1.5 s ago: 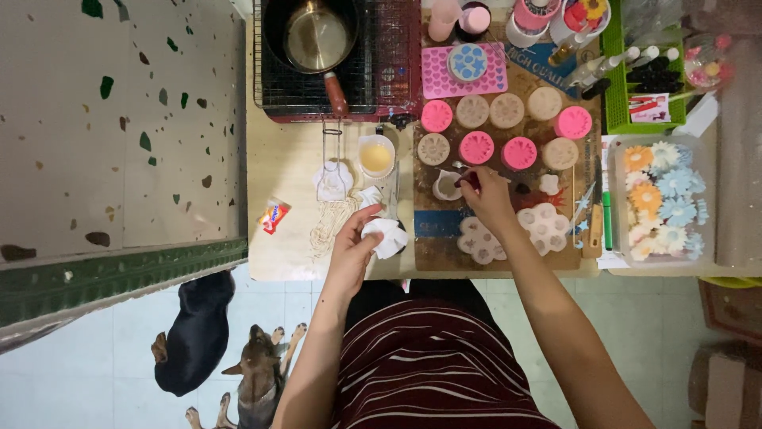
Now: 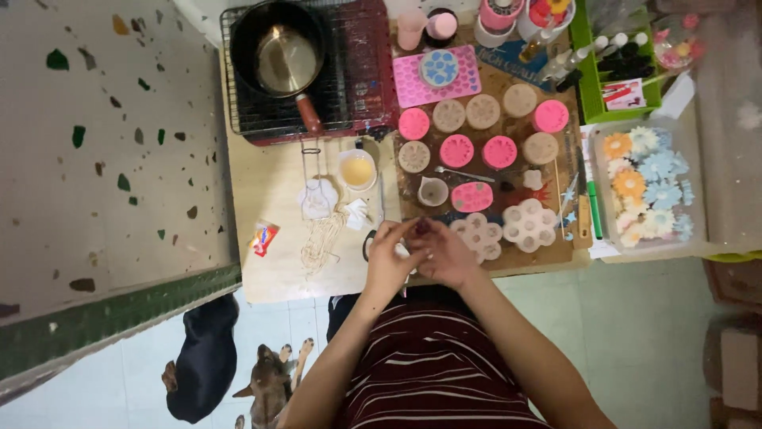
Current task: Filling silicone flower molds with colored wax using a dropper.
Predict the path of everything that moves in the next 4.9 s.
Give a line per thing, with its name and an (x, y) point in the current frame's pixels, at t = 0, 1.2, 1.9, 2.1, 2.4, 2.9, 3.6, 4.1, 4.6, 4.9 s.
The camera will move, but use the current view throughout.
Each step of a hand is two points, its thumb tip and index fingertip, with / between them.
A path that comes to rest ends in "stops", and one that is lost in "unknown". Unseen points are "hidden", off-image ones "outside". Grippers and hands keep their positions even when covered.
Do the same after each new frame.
small dark red dye bottle: (421, 226) (371, 242) (368, 237) (368, 237) (372, 235) (374, 234) (378, 236) (383, 238) (429, 246) (429, 244)
crumpled white tissue: (401, 250) (358, 254) (354, 250) (352, 250) (356, 246) (357, 245) (362, 248) (366, 248) (410, 256) (410, 255)
small metal stirring spoon: (464, 174) (481, 186) (432, 187) (433, 187) (431, 190) (427, 186) (430, 187) (442, 186) (450, 185) (450, 185)
left hand: (423, 250)/(414, 222) (379, 253)/(370, 234) (376, 247)/(368, 229) (376, 246)/(368, 228) (378, 244)/(371, 226) (380, 245)/(375, 225) (385, 247)/(378, 226) (390, 248)/(383, 227) (434, 259)/(429, 238) (436, 256)/(431, 234)
right hand: (434, 219)/(418, 229) (483, 192)/(490, 187) (437, 186)/(438, 179) (437, 187)/(438, 181) (434, 192)/(435, 189) (432, 191)/(432, 187) (432, 188)/(434, 187) (445, 180)/(447, 176) (440, 234)/(427, 247) (441, 234)/(427, 244)

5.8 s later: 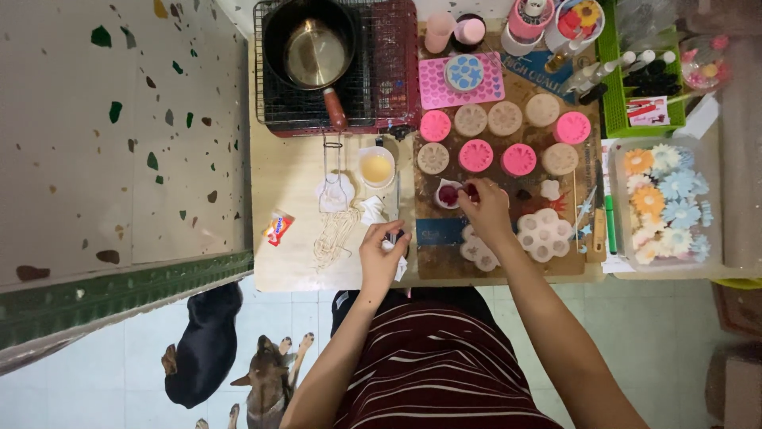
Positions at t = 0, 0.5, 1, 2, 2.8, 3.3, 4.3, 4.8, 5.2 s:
small dark red dye bottle: (469, 191) (472, 186) (446, 234) (414, 233) (432, 227) (512, 217) (595, 205) (631, 166) (647, 96)
small black bottle cap: (523, 194) (523, 194) (523, 194) (523, 194) (520, 197) (543, 213) (607, 205) (632, 166) (648, 91)
crumpled white tissue: (395, 260) (394, 261) (427, 253) (402, 263) (419, 256) (492, 233) hidden hidden (558, 187)
small metal stirring spoon: (474, 191) (474, 191) (474, 191) (458, 196) stops
left hand: (408, 237)/(402, 222) (405, 237)/(400, 222) (447, 248)/(443, 223) (417, 244)/(410, 230) (437, 239)/(430, 223) (514, 231)/(503, 210) (599, 220)/(596, 198) (639, 175)/(633, 156) (550, 178)/(545, 162)
right hand: (459, 193)/(466, 184) (464, 186)/(470, 179) (456, 231)/(443, 239) (454, 200)/(454, 196) (512, 201)/(521, 194) (536, 226)/(544, 203) (615, 214)/(608, 202) (636, 162)/(629, 160) (638, 92)/(644, 89)

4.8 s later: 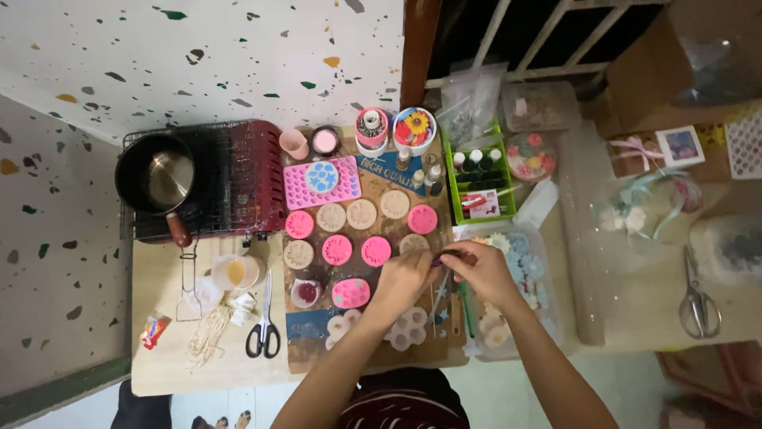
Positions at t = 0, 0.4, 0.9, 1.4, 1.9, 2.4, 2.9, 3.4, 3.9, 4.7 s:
small dark red dye bottle: (438, 260) (483, 183) hidden hidden hidden hidden hidden hidden hidden hidden
small black bottle cap: (445, 257) (483, 177) hidden hidden hidden hidden hidden hidden hidden hidden
crumpled white tissue: hidden (400, 274) (398, 293) (330, 322) (294, 339) hidden hidden hidden hidden hidden
small metal stirring spoon: (321, 286) (321, 286) (321, 286) (321, 286) (301, 287) (305, 294) (304, 294) (303, 292) (328, 287) (328, 287)
left hand: (438, 271)/(428, 254) (391, 266)/(389, 250) (398, 299)/(393, 293) (331, 330)/(326, 327) (294, 321)/(288, 301) (314, 309)/(306, 278) (313, 307)/(309, 281) (313, 306)/(308, 281) (309, 305)/(303, 278) (282, 345)/(280, 324)
right hand: (447, 254)/(447, 250) (474, 181)/(482, 177) (416, 280)/(418, 299) (328, 292)/(337, 289) (299, 292)/(302, 288) (298, 303)/(302, 297) (291, 305)/(295, 303) (295, 299)/(297, 294) (389, 306)/(395, 298) (441, 315)/(447, 315)

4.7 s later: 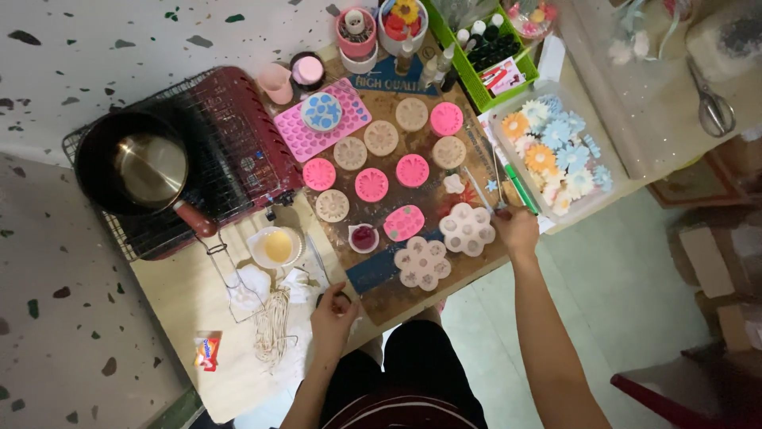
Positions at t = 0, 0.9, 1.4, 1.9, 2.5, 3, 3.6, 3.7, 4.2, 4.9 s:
crumpled white tissue: hidden (396, 284) (360, 315) (342, 316) (339, 320) hidden hidden hidden hidden hidden
clear plastic dropper: (480, 191) (438, 271) (394, 248) (378, 237) (377, 237) (365, 231) (358, 233) (358, 232) (360, 237) (355, 239)
left hand: (356, 303)/(344, 285) (397, 257)/(401, 257) (355, 292)/(357, 285) (333, 294)/(335, 287) (331, 297)/(333, 290) (350, 273)/(338, 252) (352, 257)/(339, 229) stops
right hand: (495, 214)/(501, 211) (462, 282)/(457, 271) (413, 230)/(413, 230) (377, 226)/(381, 228) (376, 227)/(380, 225) (381, 226)/(387, 225) (379, 235)/(380, 229) (380, 237)/(382, 232) (385, 240)/(386, 237) (376, 241)/(381, 238)

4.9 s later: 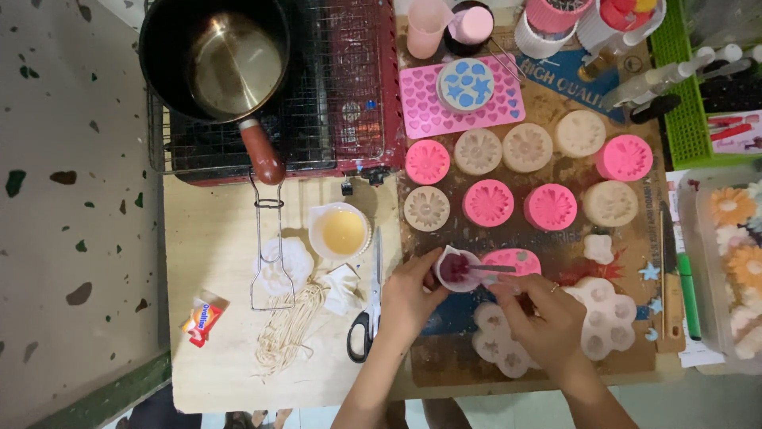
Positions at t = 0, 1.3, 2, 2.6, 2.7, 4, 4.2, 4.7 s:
clear plastic dropper: (486, 278) (486, 278) (481, 151) (467, 151) (467, 153) (466, 152) (466, 152) (520, 217)
left hand: (446, 289)/(439, 248) (446, 288)/(441, 249) (443, 328)/(424, 291) (441, 337)/(426, 306) (441, 338)/(427, 306) (446, 338)/(432, 306) (445, 339)/(432, 307) (443, 334)/(429, 302)
right hand: (497, 285)/(505, 284) (496, 286)/(504, 284) (510, 143)/(507, 143) (482, 146)/(483, 145) (480, 147)/(482, 148) (477, 147)/(482, 147) (477, 148)/(481, 148) (570, 229)/(573, 232)

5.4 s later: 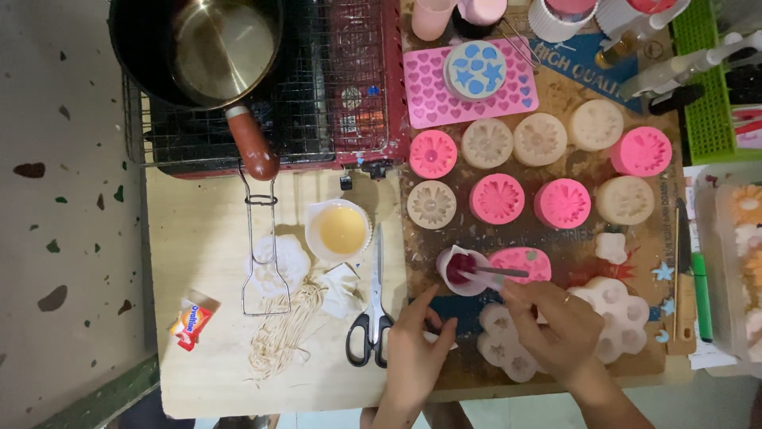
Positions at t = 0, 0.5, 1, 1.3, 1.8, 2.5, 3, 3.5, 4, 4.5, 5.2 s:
clear plastic dropper: (491, 280) (492, 280) (559, 213) (550, 146) (542, 148) (539, 144) (537, 141) (537, 143) (536, 140) (539, 140) (568, 246)
right hand: (512, 292)/(510, 282) (501, 293)/(506, 281) (612, 217)/(603, 225) (606, 146)/(597, 145) (577, 149)/(576, 149) (571, 145)/(570, 149) (567, 142)/(565, 146) (573, 144)/(570, 148) (566, 142)/(563, 145) (569, 143)/(566, 146) (651, 262)/(634, 273)

